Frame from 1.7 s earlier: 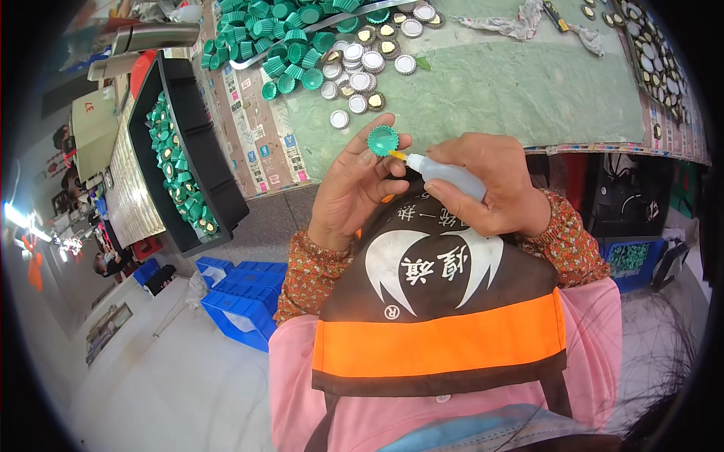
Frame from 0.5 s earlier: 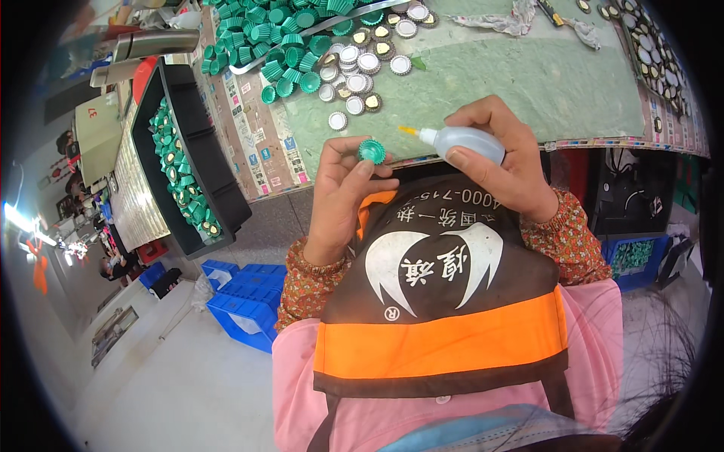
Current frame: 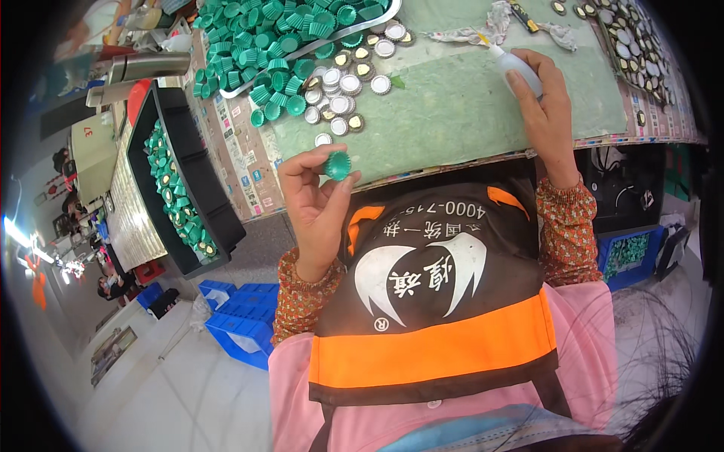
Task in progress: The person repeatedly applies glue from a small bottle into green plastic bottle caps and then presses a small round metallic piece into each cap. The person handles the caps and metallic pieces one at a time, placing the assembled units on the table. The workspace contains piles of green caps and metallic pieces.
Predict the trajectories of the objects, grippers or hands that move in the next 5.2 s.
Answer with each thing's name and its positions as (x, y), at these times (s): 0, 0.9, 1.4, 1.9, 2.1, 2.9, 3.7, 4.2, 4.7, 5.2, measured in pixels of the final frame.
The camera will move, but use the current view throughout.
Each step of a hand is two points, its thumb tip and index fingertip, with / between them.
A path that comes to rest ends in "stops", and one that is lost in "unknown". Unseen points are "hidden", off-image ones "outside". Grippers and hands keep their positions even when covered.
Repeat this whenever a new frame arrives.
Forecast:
green fluted plastic cap: (337, 166) (336, 155) (348, 160) (354, 162) (359, 165) (370, 171) (377, 176) (381, 181) (383, 182) (237, 165)
round brown and gold piece with white back: (385, 49) (414, 87) (429, 108) (422, 114) (382, 156) (374, 173) (378, 181) (381, 184) (384, 186) (232, 164)
left hand: (351, 180)/(322, 156) (331, 169)/(334, 133) (336, 171)/(348, 137) (341, 173)/(354, 142) (343, 175)/(362, 144) (369, 185)/(371, 152) (374, 181)/(379, 162) (380, 186)/(380, 167) (386, 188)/(385, 171) (234, 165)/(233, 153)
right hand: (513, 74)/(518, 56) (396, 50)/(384, 41) (455, 119)/(449, 102) (432, 125)/(431, 103) (402, 169)/(393, 141) (389, 185)/(382, 162) (390, 191)/(391, 168) (392, 189)/(404, 180) (394, 180)/(405, 179) (442, 108)/(448, 89)

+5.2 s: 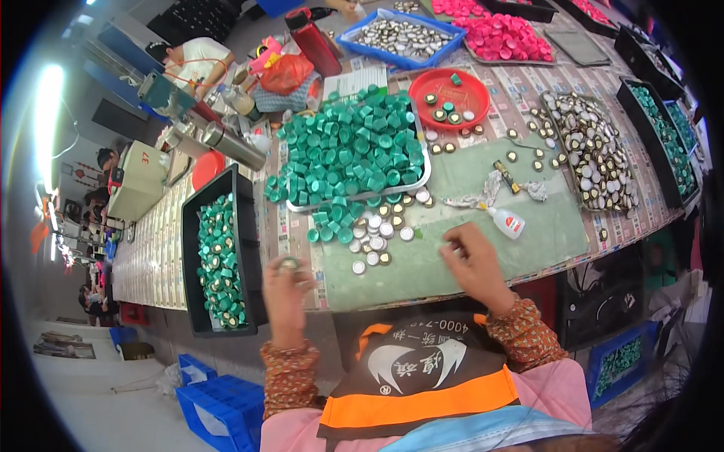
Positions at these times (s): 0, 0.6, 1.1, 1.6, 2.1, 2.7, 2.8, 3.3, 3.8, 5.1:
small glue bottle with yellow nozzle: (507, 223) (502, 211) (482, 232) (429, 256) (417, 252) (426, 268) (427, 279) (424, 305) (422, 307) (471, 250)
green fluted plastic cap: hidden hidden hidden hidden (397, 272) (385, 279) (381, 279) (386, 286) (388, 290) (377, 290)
left hand: (287, 266)/(287, 257) (256, 254)/(250, 242) (340, 216)/(336, 213) (338, 215)/(336, 210) (389, 284)/(388, 267) (380, 283)/(389, 264) (373, 285)/(383, 266) (377, 291)/(387, 268) (381, 294)/(389, 273) (374, 296)/(375, 280)
right hand: (443, 254)/(449, 242) (510, 225)/(509, 201) (475, 240)/(478, 226) (424, 268)/(425, 253) (400, 267)/(407, 255) (418, 279)/(419, 260) (424, 291)/(424, 266) (413, 314)/(420, 295) (413, 314)/(414, 291) (463, 258)/(468, 240)

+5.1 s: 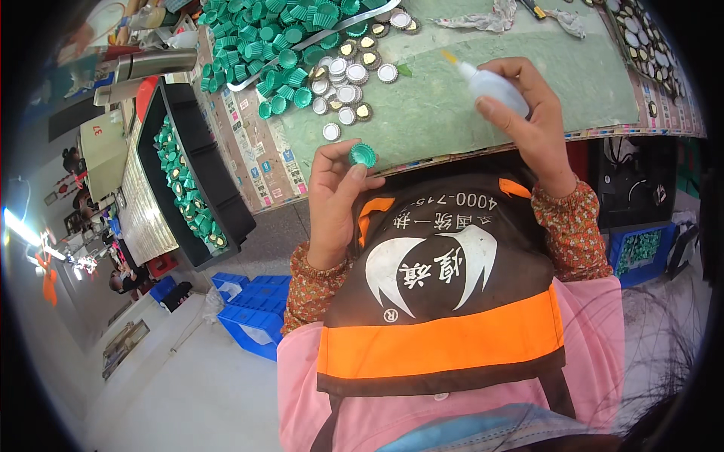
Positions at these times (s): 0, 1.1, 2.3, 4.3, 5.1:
small glue bottle with yellow nozzle: (493, 89) (526, 48) (530, 55) stops
green fluted plastic cap: (362, 156) (333, 147) (349, 150) (384, 169) (376, 165)
round brown and gold piece with white back: (387, 73) (387, 73) (437, 98) (387, 172) (376, 169)
left hand: (359, 166)/(357, 143) (332, 161)/(322, 128) (337, 161)/(350, 132) (380, 172)/(385, 153) (371, 165)/(372, 151)
right hand: (480, 101)/(485, 74) (533, 49)/(543, 32) (453, 101)/(455, 84) (399, 183)/(393, 159) (400, 167)/(404, 153)

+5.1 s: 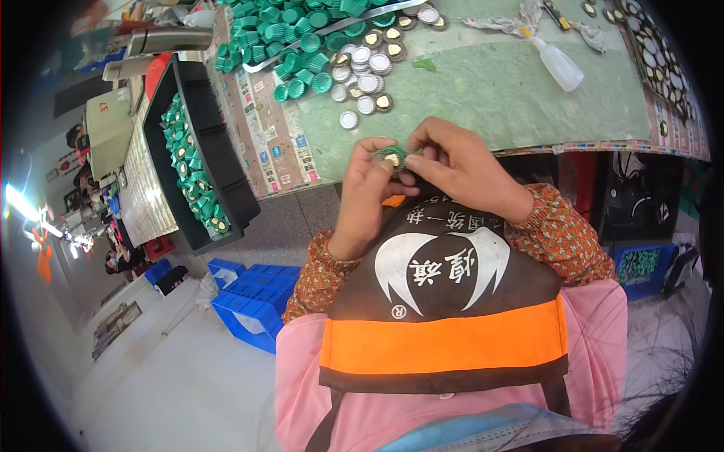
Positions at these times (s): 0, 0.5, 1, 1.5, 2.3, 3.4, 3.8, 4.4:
small glue bottle with yellow nozzle: (559, 66) (559, 66) (552, 51) (440, 109) (424, 134) (440, 184) (441, 186) (477, 133)
green fluted plastic cap: (295, 88) (295, 88) (290, 93) (398, 134) (405, 158) (387, 157) (390, 159) (377, 157)
left hand: (386, 157)/(387, 143) (205, 174)/(211, 148) (292, 95)/(284, 87) (365, 135)/(358, 119) (388, 162)/(400, 138) (373, 163)/(390, 132) (375, 162)/(392, 133) (361, 158)/(379, 147)
right hand: (417, 161)/(421, 148) (551, 63)/(558, 33) (529, 63)/(538, 32) (401, 145)/(407, 87) (415, 150)/(413, 110) (428, 197)/(439, 173) (429, 197)/(439, 174) (463, 139)/(469, 117)

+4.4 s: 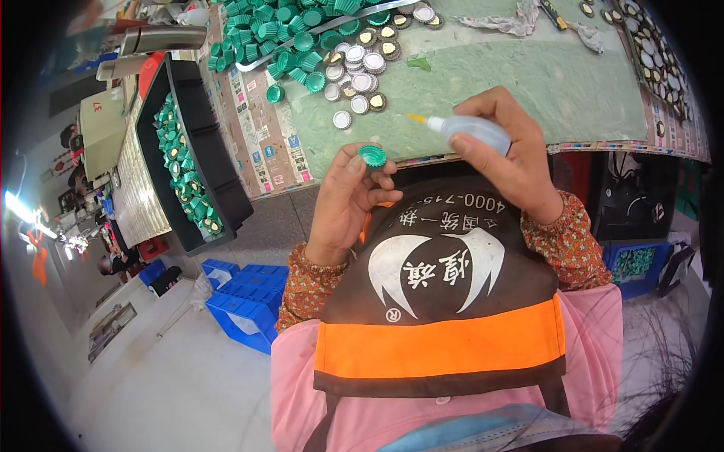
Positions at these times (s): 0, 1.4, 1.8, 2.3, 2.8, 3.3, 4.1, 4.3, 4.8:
small glue bottle with yellow nozzle: (473, 133) (550, 63) stops
green fluted plastic cap: (371, 157) (337, 130) (340, 139) (358, 141) (360, 142) (359, 144) (372, 148) (376, 148) (383, 152)
round brown and gold piece with white back: (389, 50) (389, 50) (392, 53) (424, 70) (459, 91) (460, 89) (460, 112) (459, 112) (401, 154)
left hand: (355, 158)/(373, 147) (340, 147)/(326, 115) (340, 154)/(330, 123) (353, 154)/(351, 123) (350, 155)/(356, 124) (351, 157)/(355, 126) (362, 157)/(371, 129) (364, 158)/(375, 128) (369, 160)/(387, 130)
right hand: (458, 139)/(464, 117) (476, 52)/(477, 35) (397, 59)/(396, 42) (444, 88)/(468, 92) (461, 104)/(461, 79) (467, 84)/(472, 78) (474, 123)/(468, 96) (473, 124)/(465, 98) (421, 167)/(408, 139)

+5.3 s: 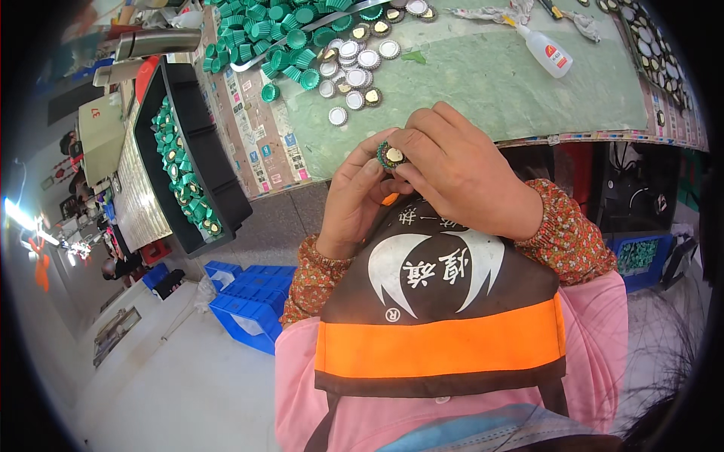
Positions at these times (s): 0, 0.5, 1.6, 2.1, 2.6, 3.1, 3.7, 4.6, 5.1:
small glue bottle with yellow nozzle: (546, 53) (546, 53) (546, 53) (546, 53) (551, 41) (444, 98) (424, 123) (454, 163) (438, 175)
green fluted plastic cap: (269, 93) (269, 93) (269, 93) (269, 93) (269, 93) (371, 124) (401, 144) (372, 139) (382, 145)
left hand: (375, 158)/(394, 132) (385, 162)/(394, 132) (380, 156)/(384, 140) (189, 196)/(185, 184) (259, 92)/(251, 83) (362, 119)/(361, 111) (400, 148)/(403, 128) (352, 149)/(369, 115) (367, 157)/(381, 119)
right hand: (412, 169)/(404, 147) (412, 173)/(405, 152) (415, 144)/(416, 141) (538, 53)/(561, 31) (554, 50)/(565, 30) (433, 124)/(437, 102) (413, 141)/(429, 113) (441, 180)/(442, 138) (426, 189)/(432, 162)

